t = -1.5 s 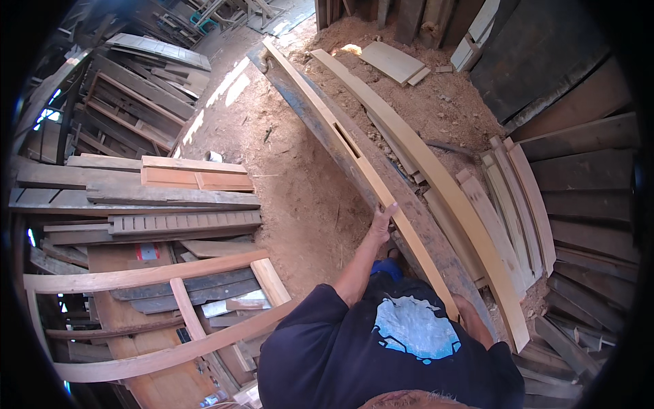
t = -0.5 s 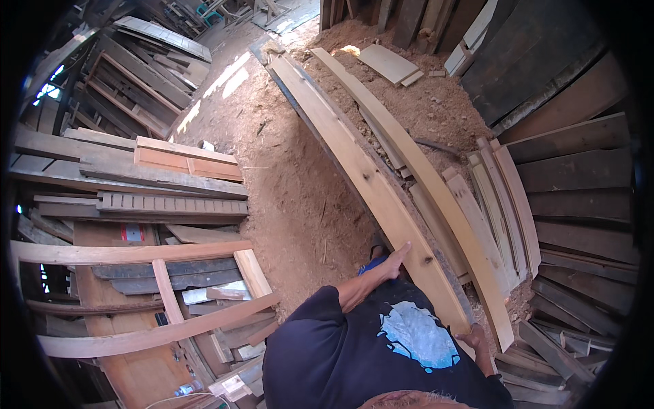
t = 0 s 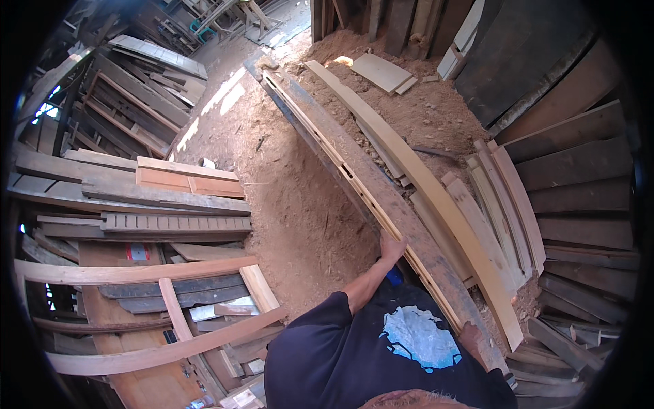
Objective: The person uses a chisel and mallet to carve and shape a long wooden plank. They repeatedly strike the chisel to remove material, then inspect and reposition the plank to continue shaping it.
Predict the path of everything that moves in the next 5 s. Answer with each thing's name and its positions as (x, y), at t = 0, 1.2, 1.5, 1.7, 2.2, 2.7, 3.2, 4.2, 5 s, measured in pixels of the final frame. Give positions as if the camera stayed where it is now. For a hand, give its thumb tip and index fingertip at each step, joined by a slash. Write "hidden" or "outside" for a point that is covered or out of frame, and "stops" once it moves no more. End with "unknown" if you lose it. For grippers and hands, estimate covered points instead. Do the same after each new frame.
long grooved plank with mortises: (374, 208) (421, 223) (430, 227) (436, 225) (474, 217) stops
long smooth yellowish plank: (419, 174) (419, 174) (448, 220) (458, 212) (469, 217) (468, 225) (471, 223) (479, 225) (490, 217)
left hand: (406, 237)/(389, 230) (404, 264)/(416, 254) (401, 262)/(410, 255) (404, 261)/(413, 254) (437, 257)/(444, 250) (490, 228)/(492, 225) (493, 225)/(492, 224) (494, 227)/(493, 225) (467, 195)/(479, 175)
right hand: (459, 335)/(467, 327) (485, 307)/(482, 306) (494, 303)/(491, 302) (504, 299)/(503, 297) (504, 299)/(510, 294) stops

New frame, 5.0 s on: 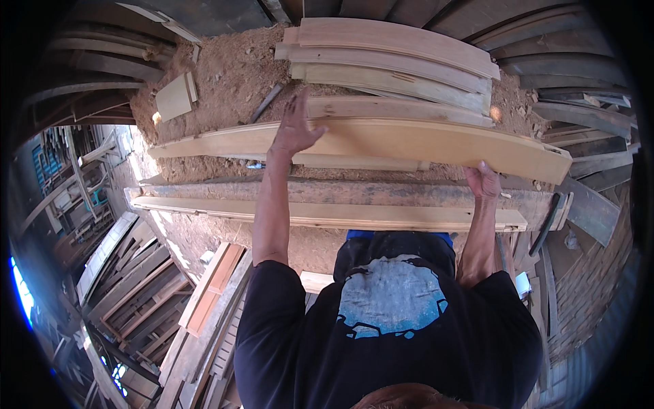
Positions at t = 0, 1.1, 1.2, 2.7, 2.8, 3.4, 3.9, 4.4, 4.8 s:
long grooved plank with mortises: (307, 214) (307, 214) (307, 214) (307, 214) (307, 214) (307, 214) (307, 214) (397, 229) (396, 226)
long smooth yellowish plank: (353, 138) (335, 100) stops
short wide board with tenons: (360, 163) (357, 160) (357, 159) (374, 284) (376, 285) (463, 312) (570, 333) (563, 256) (560, 251)
left hand: (319, 121)/(306, 89) (313, 161)/(294, 156) (315, 160)/(296, 155) (315, 254)/(312, 225) (315, 262)/(314, 233) (410, 275)/(425, 269) (505, 248)/(516, 231) (515, 230)/(521, 219) (514, 227)/(519, 218)
right hand: (480, 165)/(484, 145) (414, 164)/(419, 148) (412, 166)/(418, 149) (446, 272)/(436, 244) (442, 274)/(434, 243) (467, 339)/(480, 312) (582, 311)/(597, 297) (581, 292)/(592, 270) (579, 291)/(591, 269)

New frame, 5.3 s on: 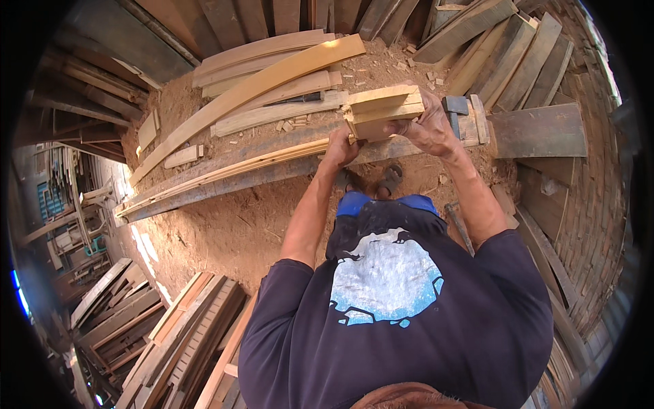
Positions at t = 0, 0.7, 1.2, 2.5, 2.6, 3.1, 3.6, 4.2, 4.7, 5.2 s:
long grooved plank with mortises: (255, 163) (256, 166) (256, 166) (256, 179) (257, 178) (263, 182) (264, 177) (250, 177) (265, 177) (265, 174)
short wide board with tenons: (383, 115) (389, 125) (389, 125) (370, 106) (369, 108) (366, 104) (368, 98) (363, 91) (366, 92) (364, 81)
left hand: (364, 141)/(365, 129) (362, 148)/(361, 133) (361, 150)/(360, 135) (361, 154)/(367, 140) (362, 154)/(367, 140) (361, 155)/(365, 143) (362, 153)/(364, 141) (359, 151)/(360, 133) (360, 154)/(363, 141) (361, 154)/(363, 142)
right hand: (383, 132)/(385, 99) (385, 146)/(385, 131) (387, 146)/(385, 129) (457, 135)/(437, 115) (460, 133)/(435, 113) (459, 139)/(426, 106) (464, 144)/(431, 107) (462, 139)/(428, 103) (462, 147)/(429, 108) (456, 136)/(424, 104)

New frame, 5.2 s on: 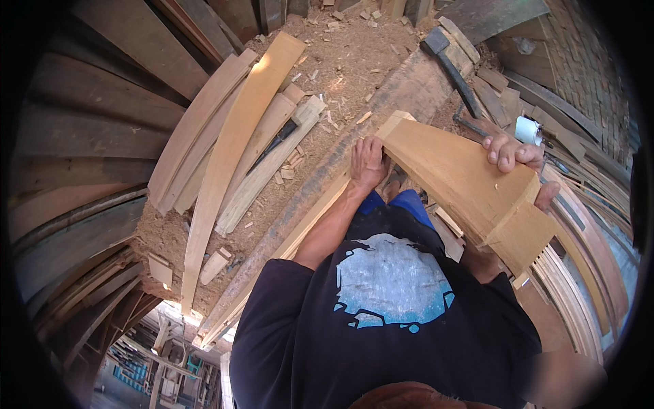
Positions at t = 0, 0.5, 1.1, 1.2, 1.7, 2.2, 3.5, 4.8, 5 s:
short wide board with tenons: (470, 184) (500, 196) (478, 189) (476, 186) (378, 139) (378, 139) (487, 163) (307, 94) (266, 142)
left hand: (387, 155)/(382, 144) (383, 143)/(375, 126) (379, 140)/(374, 133) (381, 140)/(377, 134) (378, 144)/(375, 136) (382, 142)/(379, 136) (364, 171)/(350, 151) (287, 157)/(266, 139) (257, 194)/(239, 184)
right hand: (559, 191)/(523, 161) (543, 155)/(481, 120) (540, 184)/(487, 155) (537, 166)/(491, 122) (390, 127)/(383, 106) (392, 124)/(384, 107) (498, 149)/(471, 110) (349, 64)/(328, 53) (372, 72)/(373, 69)

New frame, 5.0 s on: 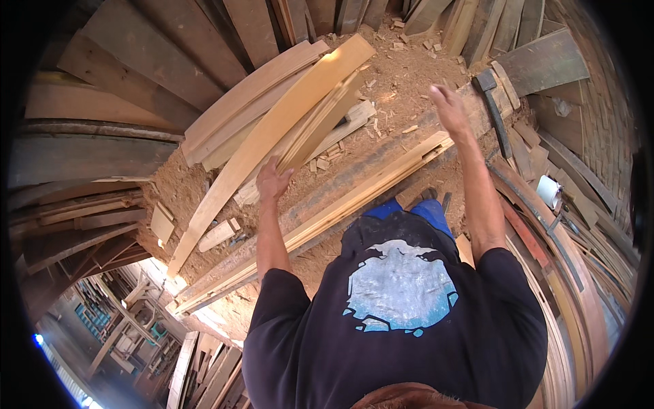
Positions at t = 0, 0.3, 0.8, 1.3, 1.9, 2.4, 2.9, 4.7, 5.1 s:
short wide board with tenons: (319, 123) (300, 179) (287, 183) stops
dark hatchet used as a mallet: (493, 109) (493, 109) (493, 109) (490, 106) (478, 116) (515, 190) (463, 226) (408, 224) (408, 214)
black chisel: (326, 128) (326, 128) (326, 128) (321, 135) (309, 165) (317, 163) hidden (326, 181) (326, 181)
steel chisel with wooden handle: hidden hidden hidden hidden hidden hidden hidden (239, 244) (263, 221)
left hand: (291, 171)/(277, 156) (277, 205)/(270, 192) (335, 141)/(331, 126) (335, 139)/(336, 129) (326, 154)/(323, 145) (317, 166)/(304, 155) (353, 200)/(341, 185) (259, 227)/(257, 227) (253, 215)/(245, 216)
right hand: (432, 88)/(431, 88) (462, 116)/(465, 121) (474, 124)/(484, 121) (490, 144)/(507, 137) (469, 146)/(471, 150) (488, 217)/(490, 216) (457, 227)/(460, 225) (404, 234)/(414, 231) (402, 223)/(409, 226)

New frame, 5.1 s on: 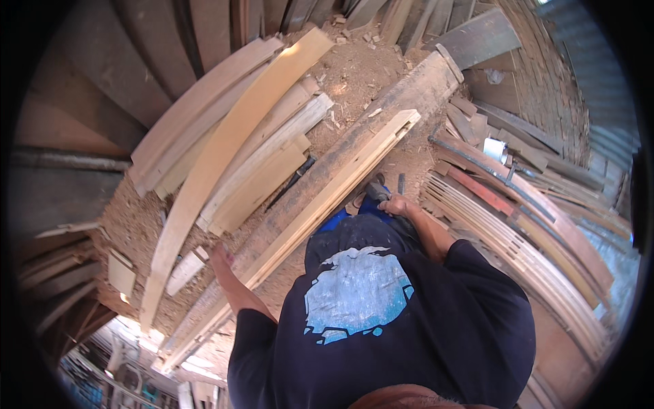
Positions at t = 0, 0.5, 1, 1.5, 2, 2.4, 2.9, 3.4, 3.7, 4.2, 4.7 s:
long grooved plank with mortises: (296, 230) (296, 230) (296, 230) (340, 151) (340, 154) (374, 115) (399, 139) stops
dark hatchet used as a mallet: (382, 196) (417, 192) (446, 193) (429, 229) (429, 218) (429, 207) (435, 203) (467, 178) (443, 197) stops
steel chisel with wooden handle: (234, 242) (307, 154) (444, 190) (425, 227) (423, 218) (424, 203) (425, 202) (429, 95) (423, 99) (428, 96) (422, 100)
left hand: (218, 239)/(209, 243) (319, 187)/(311, 182) (437, 200)/(437, 179) (376, 134)/(369, 113) (373, 128)/(372, 103) (371, 128)/(371, 103) (412, 193)/(446, 181) (438, 108)/(439, 99) (431, 106)/(432, 94) (438, 103)/(438, 87) (434, 109)/(433, 100)
right hand: (378, 206)/(384, 208) (410, 181)/(408, 183) (442, 185)/(438, 185) (428, 220)/(426, 220) (426, 213)/(425, 210) (427, 201)/(424, 198) (441, 190)/(433, 188) (460, 168)/(457, 169) (426, 170)/(432, 175) (436, 172)/(438, 175) (430, 169)/(433, 174)

